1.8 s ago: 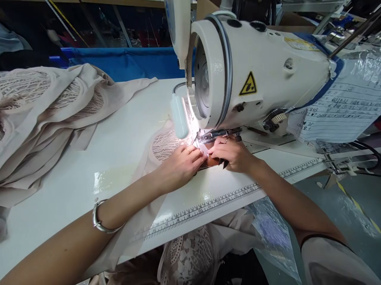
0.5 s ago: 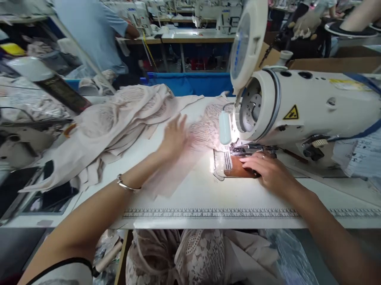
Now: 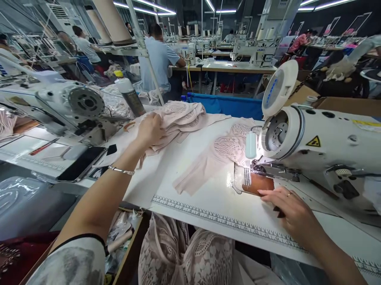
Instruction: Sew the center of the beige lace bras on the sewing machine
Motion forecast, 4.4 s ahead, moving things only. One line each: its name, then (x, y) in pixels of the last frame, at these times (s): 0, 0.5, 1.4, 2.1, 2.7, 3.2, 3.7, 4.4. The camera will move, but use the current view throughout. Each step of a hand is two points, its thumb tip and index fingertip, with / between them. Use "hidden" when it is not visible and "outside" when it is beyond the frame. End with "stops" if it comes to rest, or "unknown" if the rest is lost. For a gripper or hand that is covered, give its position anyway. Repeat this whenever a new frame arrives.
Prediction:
beige lace bra: (170, 117) (201, 233) (236, 226) (235, 200) (248, 212) (258, 204) (260, 201) (260, 205)
black thread snips: (279, 211) (271, 214) (254, 218) (240, 212) (265, 213) (262, 184) (262, 181) (257, 185)
right hand: (285, 209)/(262, 202) (245, 232)/(239, 259) (238, 205)/(240, 220) (233, 211)/(237, 217) (254, 215)/(274, 228) (260, 185)/(258, 181) (259, 180)/(260, 182) (259, 179)/(256, 182)

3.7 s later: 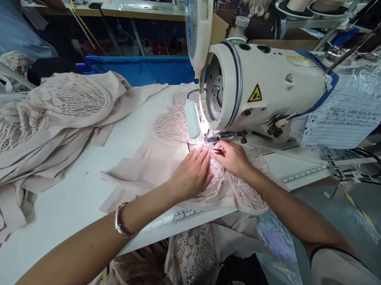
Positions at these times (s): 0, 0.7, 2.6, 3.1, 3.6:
black thread snips: (218, 151) (214, 157) (213, 155) (230, 175) (224, 164)
left hand: (213, 172)/(212, 155) (213, 170)/(210, 159) (198, 156)/(210, 158) (208, 171)/(208, 171) (211, 169)/(212, 169)
right hand: (215, 152)/(217, 153) (215, 151)/(213, 155) (216, 149)/(209, 151) (221, 169)/(230, 175) (230, 162)/(211, 149)

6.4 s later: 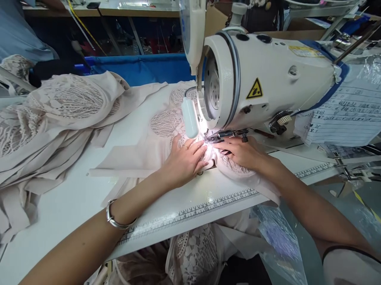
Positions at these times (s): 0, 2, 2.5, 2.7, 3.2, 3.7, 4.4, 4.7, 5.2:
beige lace bra: (168, 119) outside hidden hidden hidden hidden hidden outside outside
black thread snips: hidden (179, 182) (233, 272) outside (275, 276) (271, 270) outside (242, 278) (244, 270)
left hand: (204, 157)/(205, 147) (97, 240)/(112, 210) (165, 282)/(187, 272) outside outside outside outside outside/(184, 284) outside

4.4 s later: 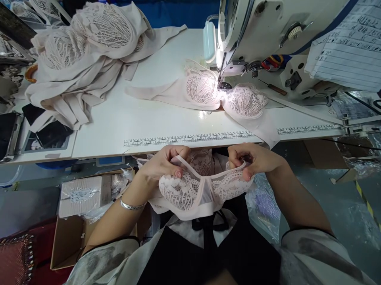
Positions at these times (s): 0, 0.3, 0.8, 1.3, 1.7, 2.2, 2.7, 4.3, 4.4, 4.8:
beige lace bra: (204, 194) (204, 189) (210, 189) (211, 190) (212, 191) (212, 191) (212, 193) hidden hidden (216, 180)
black thread snips: (245, 160) (227, 166) (230, 160) (227, 160) (228, 161) (229, 160) (229, 159) hidden hidden (237, 173)
left hand: (188, 177)/(170, 161) (202, 164)/(188, 159) (218, 182)/(206, 183) (218, 185)/(203, 182) (221, 186)/(202, 184) (223, 177)/(211, 186) (219, 186)/(210, 185) (192, 146)/(197, 145) (207, 161)/(212, 160) (216, 162)/(217, 162)
right hand: (244, 183)/(239, 168) (212, 175)/(215, 177) (213, 179)/(215, 176) (217, 179)/(221, 176) stops

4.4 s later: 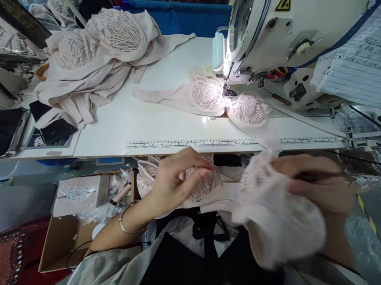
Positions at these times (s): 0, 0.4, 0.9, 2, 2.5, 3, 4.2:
beige lace bra: hidden (218, 188) (214, 183) (240, 185) (237, 183) (245, 181) (240, 180)
black thread snips: hidden (240, 182) (267, 175) (276, 167) (279, 170) (295, 161) hidden
left hand: (211, 169)/(216, 167) (218, 170)/(220, 169) (202, 161)/(201, 160) (242, 179)/(244, 164) (243, 158)/(241, 165) (246, 161)/(241, 165) (263, 158)/(255, 162)

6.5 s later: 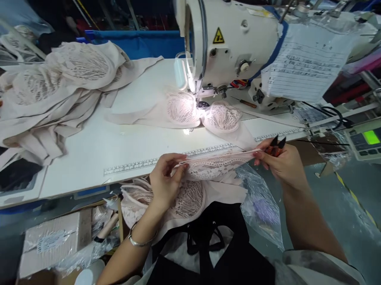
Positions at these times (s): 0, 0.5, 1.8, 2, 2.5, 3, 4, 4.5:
beige lace bra: (205, 180) (204, 179) (222, 188) (222, 188) (222, 189) (223, 189) (256, 198) (279, 204)
black thread snips: (277, 143) (279, 144) (239, 163) (238, 164) (236, 162) (235, 161) hidden hidden
left hand: (184, 163)/(181, 158) (185, 163)/(182, 158) (239, 165)/(238, 169) (241, 165)/(236, 170) (238, 165)/(235, 171) (237, 165)/(235, 171) (222, 158)/(231, 147) (229, 203)/(232, 191)
right hand: (249, 152)/(255, 151) (253, 152)/(258, 152) (242, 160)/(235, 164) (236, 165)/(236, 163) stops

